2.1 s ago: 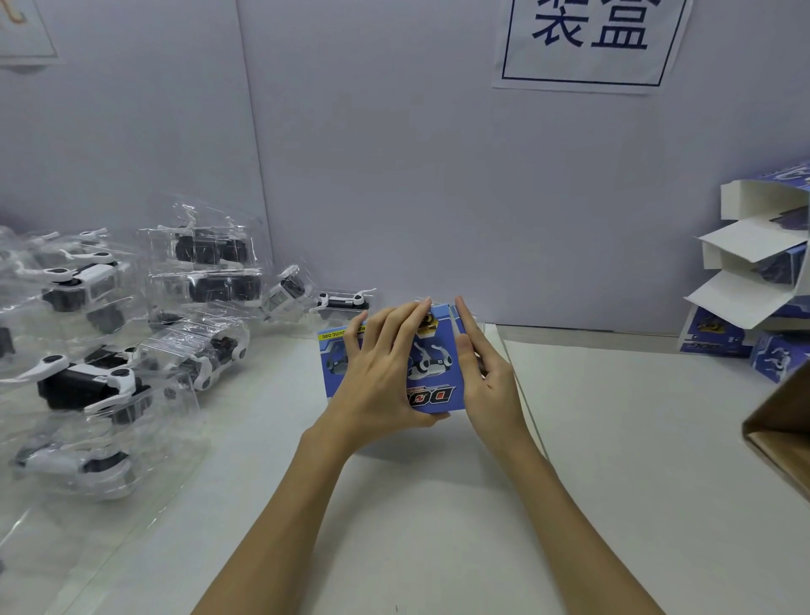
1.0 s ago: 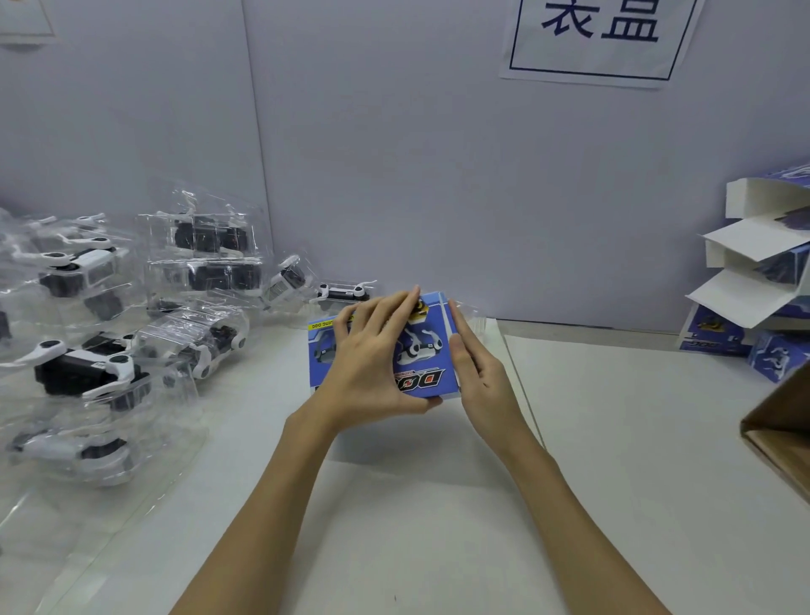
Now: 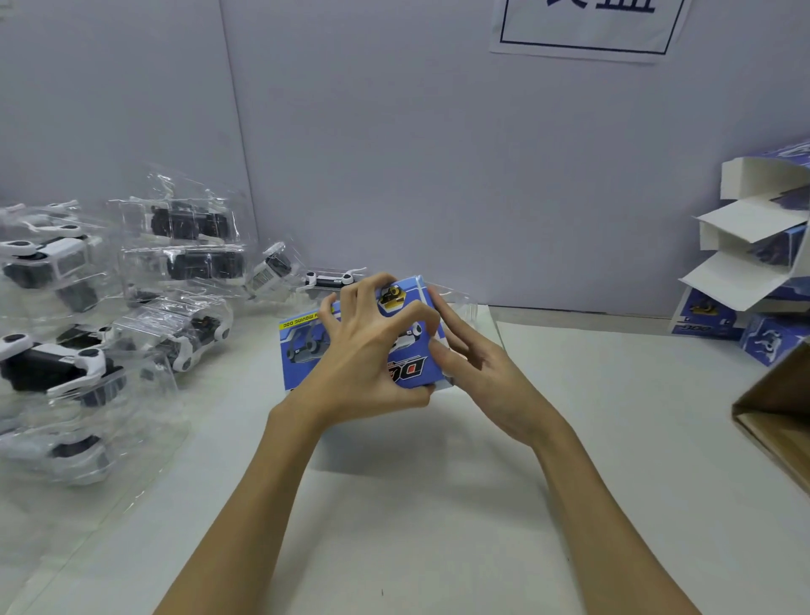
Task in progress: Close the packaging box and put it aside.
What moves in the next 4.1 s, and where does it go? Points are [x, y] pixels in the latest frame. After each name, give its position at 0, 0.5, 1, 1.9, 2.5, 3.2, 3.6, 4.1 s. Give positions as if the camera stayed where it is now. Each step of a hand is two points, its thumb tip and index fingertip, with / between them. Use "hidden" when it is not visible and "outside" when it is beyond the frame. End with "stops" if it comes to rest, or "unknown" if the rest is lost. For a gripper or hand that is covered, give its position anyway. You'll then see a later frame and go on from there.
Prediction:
blue DOG toy box: [363, 341] [363, 339] [359, 346] [357, 350] [374, 355] [381, 357] [421, 322] [419, 343]
left hand: [436, 383]/[432, 326] [428, 382]/[428, 329] [447, 388]/[432, 336] [446, 383]/[430, 335] [463, 382]/[433, 288] [436, 336]/[437, 304] [431, 356]/[399, 266] [413, 328]/[362, 278]
right hand: [428, 338]/[429, 288] [441, 319]/[425, 286] [432, 331]/[423, 293] [424, 356]/[428, 301] [446, 319]/[433, 304] [443, 321]/[428, 312] [483, 304]/[465, 321] [475, 315]/[479, 304]

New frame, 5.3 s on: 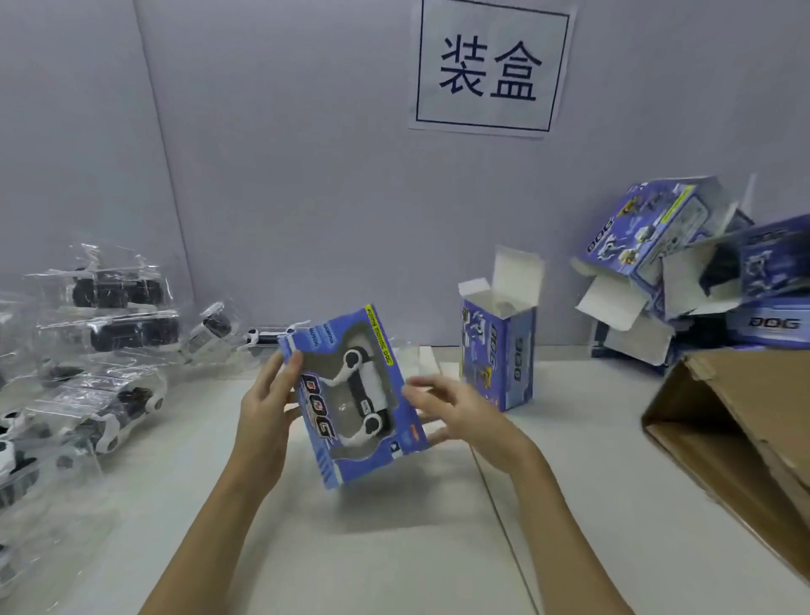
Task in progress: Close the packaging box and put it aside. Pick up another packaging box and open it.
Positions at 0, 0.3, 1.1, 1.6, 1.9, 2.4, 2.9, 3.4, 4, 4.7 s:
blue DOG toy box: [354, 396] [415, 317] hidden hidden hidden hidden hidden hidden hidden hidden
blue DOG toy box: [497, 347] [497, 347] [512, 330] [496, 335] [432, 367] [368, 412] [373, 420] [378, 433] [375, 445] [370, 425]
left hand: [301, 355]/[311, 347] [264, 349]/[309, 350] [283, 360]/[327, 385] [302, 364]/[334, 388] [341, 373]/[346, 367] [335, 361]/[319, 332] [352, 368]/[336, 337] [348, 357]/[338, 341] [362, 351]/[367, 338] [356, 358]/[315, 312]
right hand: [399, 393]/[405, 384] [435, 351]/[430, 349] [487, 345]/[552, 297] [473, 339]/[506, 326] [464, 336]/[479, 318] [411, 362]/[414, 322] [390, 377]/[409, 338] [416, 356]/[401, 351] [411, 354]/[394, 364] [390, 372]/[405, 317]

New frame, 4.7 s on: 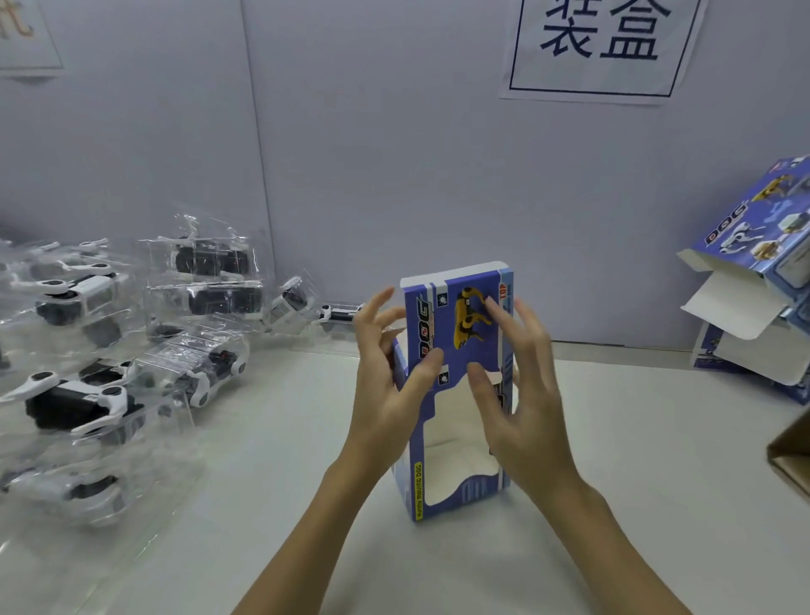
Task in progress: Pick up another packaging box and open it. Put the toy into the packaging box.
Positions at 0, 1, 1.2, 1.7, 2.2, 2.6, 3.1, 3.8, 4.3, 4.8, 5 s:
blue DOG toy box: [453, 416] [434, 385] [445, 417] [352, 371] [342, 343] [336, 364] [345, 341] [385, 362] [403, 371] [412, 369] [415, 367]
robot dog toy in clear tray: [441, 346] [441, 346] [441, 346] [441, 346] [441, 346] [445, 357] [477, 401] [507, 441] [515, 448] [515, 437] [507, 439]
left hand: [439, 341]/[397, 289] [453, 351]/[398, 307] [442, 349]/[439, 307] [422, 365]/[343, 282] [397, 349]/[351, 271] [377, 381]/[394, 325] [375, 373]/[367, 321] [415, 390]/[424, 348] [394, 411]/[442, 347] [413, 419]/[455, 346] [426, 422]/[463, 349]
right hand: [473, 361]/[495, 302] [478, 359]/[500, 311] [491, 365]/[480, 337] [444, 374]/[451, 344] [446, 338]/[446, 311] [464, 372]/[467, 359] [527, 374]/[512, 365] [497, 430]/[502, 386] [508, 439]/[490, 373] [507, 422]/[508, 376] [499, 420]/[507, 375]

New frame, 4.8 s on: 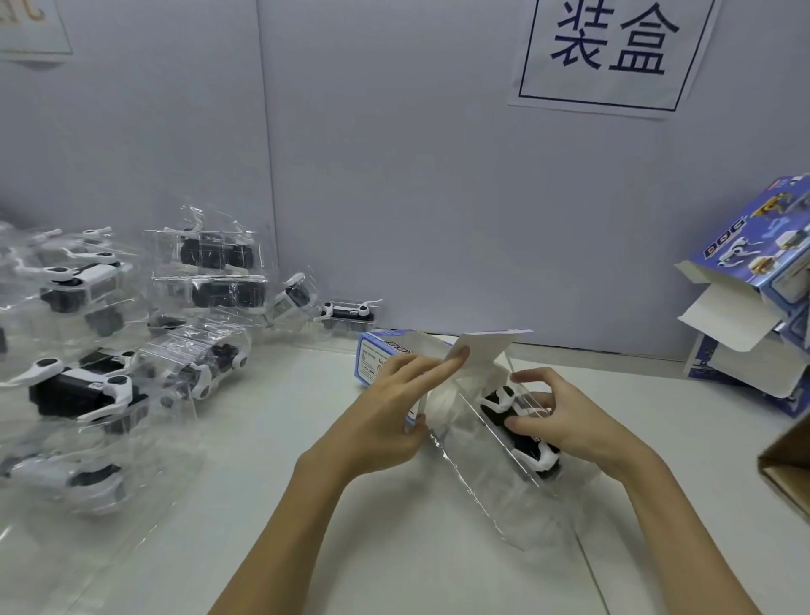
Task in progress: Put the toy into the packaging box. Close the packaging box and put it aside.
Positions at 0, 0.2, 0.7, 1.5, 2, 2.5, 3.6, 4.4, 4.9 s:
blue DOG toy box: [415, 369] [419, 367] [441, 374] [457, 380] [472, 372] [463, 419] [462, 416] [420, 392] [422, 393]
robot dog toy in clear tray: [515, 439] [506, 441] [502, 442] [456, 369] [472, 341] [458, 349] hidden hidden hidden
left hand: [414, 419]/[459, 348] [428, 422]/[467, 351] [509, 471]/[504, 377] [449, 411]/[423, 364] [455, 358]/[430, 323] [450, 361]/[446, 332] [436, 345]/[431, 325] [485, 443]/[456, 326] [486, 444]/[457, 329]
right hand: [507, 424]/[509, 379] [499, 422]/[508, 378] [520, 398]/[512, 367] [480, 430]/[497, 395] [504, 354]/[515, 329] [503, 352]/[491, 330] [495, 360]/[489, 336] [496, 361]/[497, 318] [493, 363]/[496, 322]

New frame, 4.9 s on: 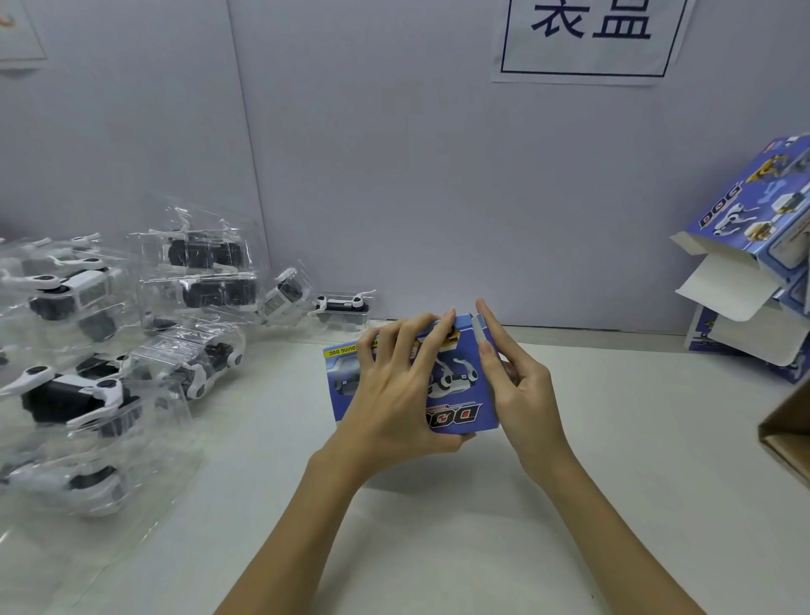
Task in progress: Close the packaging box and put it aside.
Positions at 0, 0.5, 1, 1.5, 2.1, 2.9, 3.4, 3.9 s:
blue DOG toy box: [411, 380] [411, 379] [400, 367] [402, 370] [399, 369] [391, 369] [378, 374] [379, 377]
left hand: [479, 427]/[444, 314] [480, 426]/[447, 317] [470, 402]/[420, 298] [475, 411]/[461, 330] [473, 411]/[459, 332] [466, 405]/[453, 330] [453, 416]/[452, 356] [448, 418]/[449, 354]
right hand: [481, 346]/[483, 305] [481, 345]/[477, 303] [478, 346]/[474, 311] [486, 347]/[484, 314] [482, 349]/[479, 313] [471, 355]/[458, 315] [459, 363]/[450, 324] [460, 364]/[454, 325]

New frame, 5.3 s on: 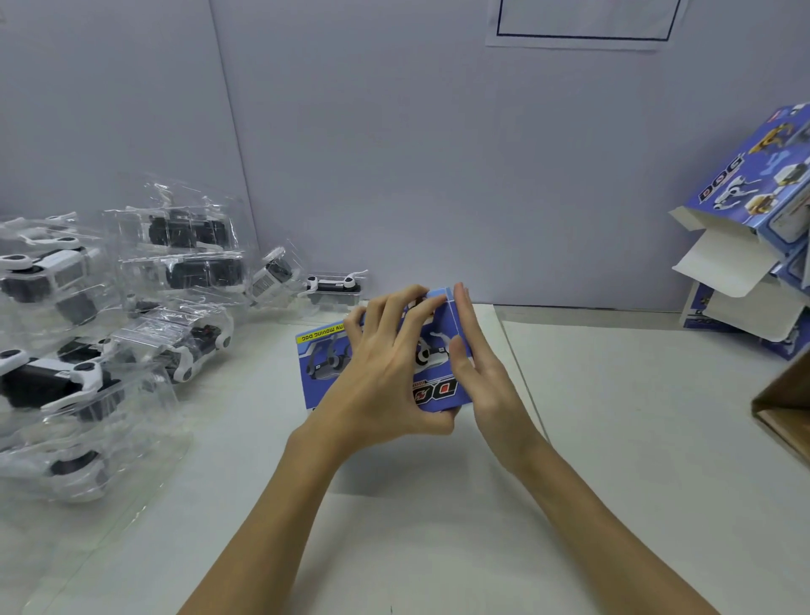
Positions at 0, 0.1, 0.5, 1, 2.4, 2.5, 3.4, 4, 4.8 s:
blue DOG toy box: [385, 359] [384, 360] [387, 359] [377, 356] [431, 360] [411, 352] [412, 301] [393, 291] [408, 309]
robot dog toy in clear tray: hidden hidden hidden hidden hidden hidden [412, 298] [380, 287] [411, 306]
left hand: [455, 405]/[437, 300] [456, 405]/[439, 300] [451, 387]/[425, 285] [439, 375]/[408, 278] [428, 359]/[394, 333] [401, 332]/[370, 319] [373, 309]/[375, 306] [351, 304]/[374, 303] [370, 311]/[379, 308]
right hand: [450, 341]/[454, 287] [443, 343]/[458, 284] [473, 331]/[461, 299] [435, 352]/[445, 303] [504, 335]/[484, 315] [501, 357]/[482, 311] [483, 326]/[481, 317] [468, 331]/[470, 297] [487, 325]/[461, 339]

